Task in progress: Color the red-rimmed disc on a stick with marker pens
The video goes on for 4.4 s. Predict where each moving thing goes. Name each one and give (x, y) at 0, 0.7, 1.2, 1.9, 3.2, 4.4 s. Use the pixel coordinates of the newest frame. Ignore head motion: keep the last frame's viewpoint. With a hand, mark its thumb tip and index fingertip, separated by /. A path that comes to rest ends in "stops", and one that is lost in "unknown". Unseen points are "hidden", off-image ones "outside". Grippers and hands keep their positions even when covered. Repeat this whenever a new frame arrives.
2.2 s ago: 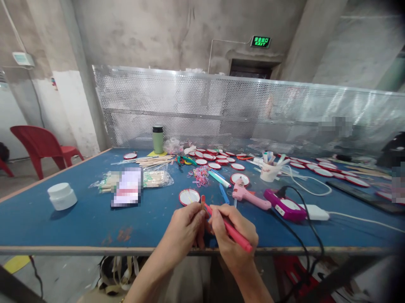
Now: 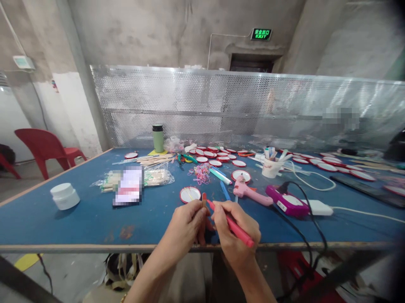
red marker pen: (232, 225) (229, 226) (230, 226) (230, 226) (237, 224) (219, 189)
red-tipped wooden stick: (204, 200) (205, 200) (204, 200) (204, 200) (203, 199) (193, 197)
left hand: (211, 207)/(209, 222) (210, 208)/(208, 222) (210, 208)/(209, 222) (209, 208)/(209, 222) (209, 206)/(210, 219) (200, 202)/(201, 212)
right hand: (218, 206)/(214, 211) (215, 207)/(210, 211) (217, 207)/(212, 211) (216, 207)/(212, 211) (222, 206)/(219, 204) (222, 186)/(213, 175)

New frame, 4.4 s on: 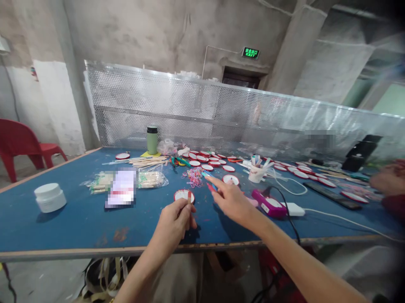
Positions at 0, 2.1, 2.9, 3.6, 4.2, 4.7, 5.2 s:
blue marker pen: hidden hidden (233, 204) (221, 219) (217, 219) stops
left hand: (195, 204)/(196, 213) (196, 206)/(196, 215) (195, 205)/(199, 212) (198, 206)/(198, 219) (197, 207)/(195, 222) stops
right hand: (216, 189)/(207, 179) (220, 184)/(217, 172) (227, 192)/(220, 198) (208, 206)/(204, 209) (204, 208)/(201, 209) stops

